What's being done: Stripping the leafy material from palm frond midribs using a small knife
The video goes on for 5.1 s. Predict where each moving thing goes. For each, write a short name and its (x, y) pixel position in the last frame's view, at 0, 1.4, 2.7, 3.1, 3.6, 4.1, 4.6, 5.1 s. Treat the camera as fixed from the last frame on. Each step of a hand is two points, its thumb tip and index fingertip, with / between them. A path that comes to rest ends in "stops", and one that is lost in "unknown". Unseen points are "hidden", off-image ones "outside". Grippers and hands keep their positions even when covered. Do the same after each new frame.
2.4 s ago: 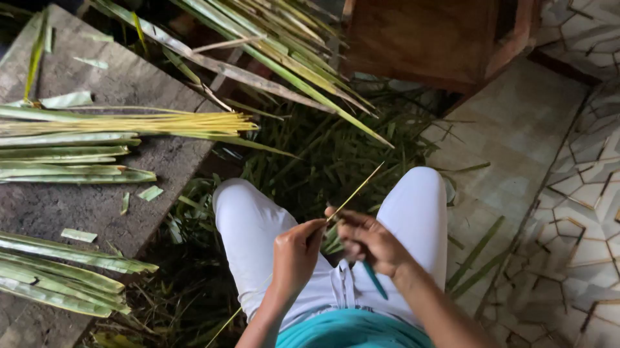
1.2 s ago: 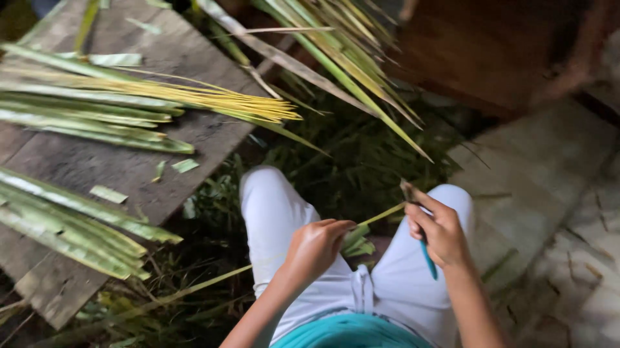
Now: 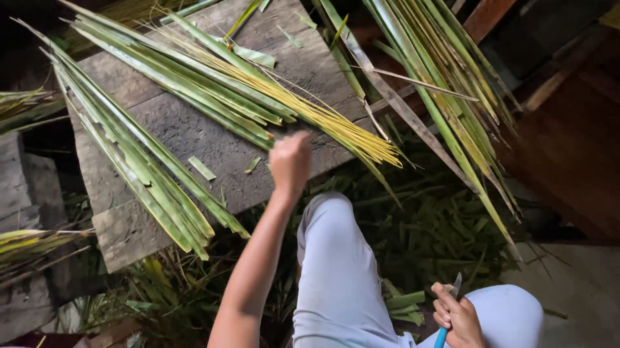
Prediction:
small knife with teal handle: (448, 317) (428, 340) hidden hidden outside (430, 331) (436, 340) (431, 337)
long green palm leaflet: hidden (292, 78) (583, 242) (568, 231) (575, 233) (550, 210) (555, 220) (560, 229)
left hand: (300, 144)/(308, 132) (304, 207)/(307, 190) (408, 306)/(420, 313) (408, 309)/(412, 317) (412, 295)/(408, 308) (381, 299)/(395, 296) (399, 305)/(392, 311) (392, 308)/(389, 313)
right hand: (440, 288)/(436, 291) (435, 315)/(418, 292) (424, 323)/(428, 289) (443, 317)/(440, 301) (426, 310)/(421, 295) (418, 302)/(420, 266) (435, 308)/(434, 282) (433, 300)/(432, 279)

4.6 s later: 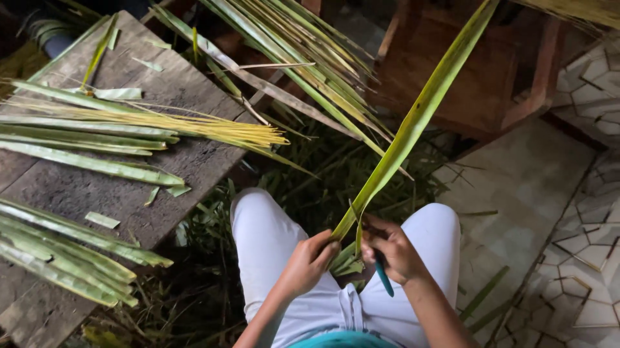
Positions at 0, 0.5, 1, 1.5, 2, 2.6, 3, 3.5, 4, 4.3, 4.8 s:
small knife with teal handle: (376, 261) (371, 260) (364, 251) (376, 245) (388, 218) (394, 226) (391, 222) (392, 217) (389, 210) (392, 199) (385, 204)
long green palm leaflet: (411, 128) (416, 133) (400, 131) (399, 133) (406, 143) (377, 175) (377, 176) (358, 187) (340, 189) (328, 195) (286, 211)
left hand: (334, 247)/(332, 255) (328, 252)/(329, 258) (336, 236)/(339, 215) (325, 259)/(323, 238) (327, 236)/(319, 209) (333, 220)/(333, 215) (322, 229)/(317, 209) (331, 221)/(331, 210) (319, 219)/(324, 195) (309, 223)/(311, 215) (281, 227)/(288, 219)
right hand: (366, 237)/(357, 217) (362, 232)/(355, 215) (350, 227)/(345, 218) (369, 219)/(365, 202) (387, 193)/(389, 177) (390, 195)/(394, 179) (389, 194)/(393, 181) (391, 188)/(394, 177) (390, 169)/(389, 150) (396, 163)/(393, 151) (372, 190)/(372, 161)

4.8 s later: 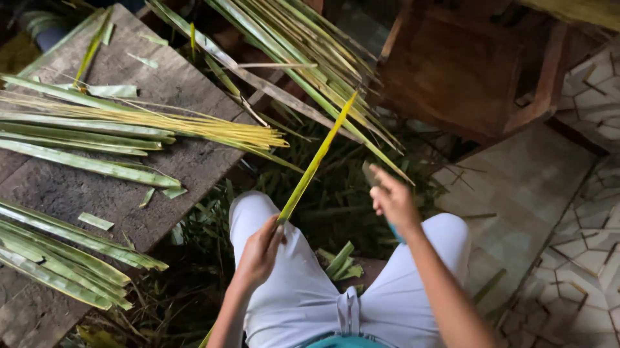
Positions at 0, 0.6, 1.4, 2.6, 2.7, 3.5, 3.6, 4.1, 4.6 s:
small knife with teal handle: (386, 208) (345, 275) (348, 271) (375, 255) (378, 252) (385, 216) (367, 231) (369, 253) (355, 273)
long green palm leaflet: (286, 215) (329, 226) (337, 232) (326, 244) (319, 244) (284, 238) (288, 233) (278, 236) (312, 235)
clump of short green leaf scraps: (342, 264) (342, 264) (342, 264) (342, 264) (342, 264) (342, 264) (342, 264) (333, 245) hidden
left hand: (280, 231)/(287, 222) (322, 240)/(322, 236) (322, 234)/(329, 243) (316, 256)/(324, 238) (308, 253)/(314, 241) (283, 245)/(286, 231) (289, 239)/(290, 225) (279, 242)/(282, 228) (306, 247)/(313, 218)
right hand: (373, 193)/(373, 164) (334, 248)/(323, 227) (333, 257)/(325, 228) (372, 223)/(366, 202) (378, 215)/(371, 194) (377, 216)/(376, 191) (359, 235)/(358, 209) (346, 254)/(340, 220) (340, 249)/(334, 215)

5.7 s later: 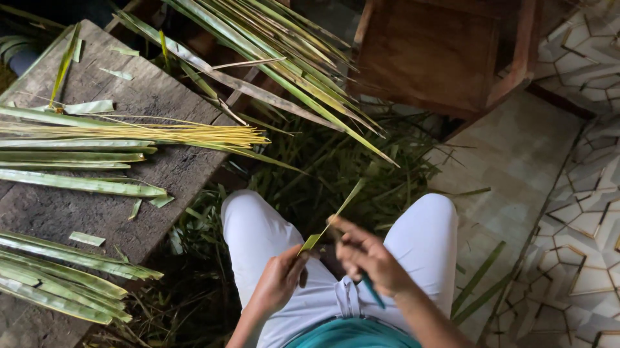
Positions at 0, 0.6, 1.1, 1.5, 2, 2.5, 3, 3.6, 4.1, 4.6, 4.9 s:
small knife with teal handle: (360, 271) (395, 235) (359, 273) (394, 237) (358, 257) (376, 248) (411, 230) (374, 254) (409, 232) (367, 261) (375, 251)
long green palm leaflet: (305, 247) (301, 257) (311, 244) (299, 253) (312, 232) (298, 255) (278, 254) (295, 249) (275, 245) (288, 243) (286, 242)
left hand: (307, 256)/(316, 259) (300, 269)/(308, 284) (308, 249)/(318, 266) (297, 262)/(306, 280) (307, 245)/(310, 219) (293, 256)/(299, 229) (264, 264)/(269, 234) (285, 251)/(297, 223) (267, 248)/(276, 218) (284, 241)/(296, 213) (279, 242)/(293, 214)
right hand: (343, 253)/(333, 218) (386, 202)/(375, 178) (342, 255)/(330, 222) (382, 209)/(375, 181) (343, 244)/(335, 206) (363, 221)/(354, 196) (405, 199)/(405, 198) (361, 225)/(352, 198) (405, 198)/(402, 168) (354, 226)/(343, 199) (364, 215)/(354, 193)

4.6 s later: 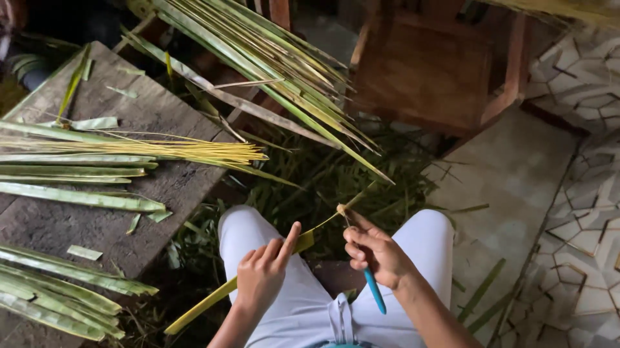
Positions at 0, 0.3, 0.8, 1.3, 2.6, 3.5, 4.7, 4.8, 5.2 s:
small knife with teal handle: (365, 271) (374, 261) (373, 264) (405, 231) (350, 282) (343, 268) (348, 261) (362, 241) (360, 259)
long green palm leaflet: (286, 251) (284, 251) (301, 234) (304, 244) (334, 234) (312, 235) (303, 241) (302, 243) (298, 237)
left hand: (282, 249)/(294, 221) (277, 250)/(291, 222) (301, 246)/(306, 236) (301, 256)/(313, 256) (320, 245)/(319, 255) (308, 253)/(310, 242) (296, 256)/(298, 239) (290, 263)/(293, 241) (289, 249)/(290, 232)
right hand: (352, 235)/(341, 208) (362, 224)/(353, 202) (356, 237)/(349, 206) (396, 196)/(388, 171) (335, 260)/(325, 227) (326, 247)/(318, 225) (333, 240)/(325, 222) (358, 217)/(348, 186) (345, 230)/(338, 201)

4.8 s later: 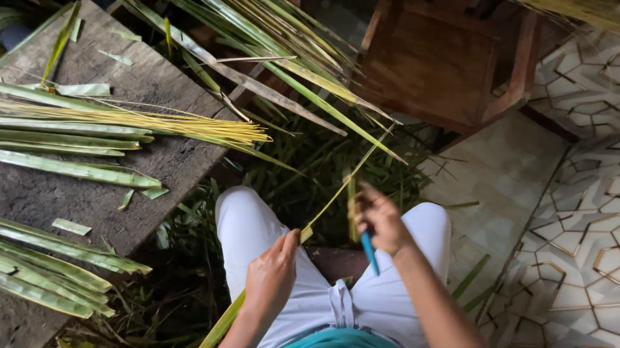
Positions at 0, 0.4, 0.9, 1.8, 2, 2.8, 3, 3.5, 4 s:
small knife with teal handle: (363, 236) (362, 254) (390, 239) (396, 248) (352, 278) (358, 285) (380, 268) (355, 285) (405, 248)
long green palm leaflet: (303, 235) (301, 228) (305, 241) (305, 240) (318, 236) (320, 244) (317, 252) (322, 242) (314, 250)
left hand: (290, 254)/(295, 232) (291, 240)/(293, 223) (292, 252)/(295, 230) (294, 253)/(298, 227) (307, 256)/(314, 224) (313, 258)/(327, 255) (310, 265)/(326, 266) (311, 259)/(321, 239) (298, 268)/(309, 239)
right hand: (360, 212)/(354, 181) (349, 224)/(343, 195) (387, 205)/(380, 183) (390, 213)/(380, 185) (338, 256)/(328, 226) (342, 264)/(331, 236) (368, 241)/(353, 217) (339, 263)/(330, 231) (397, 214)/(386, 190)

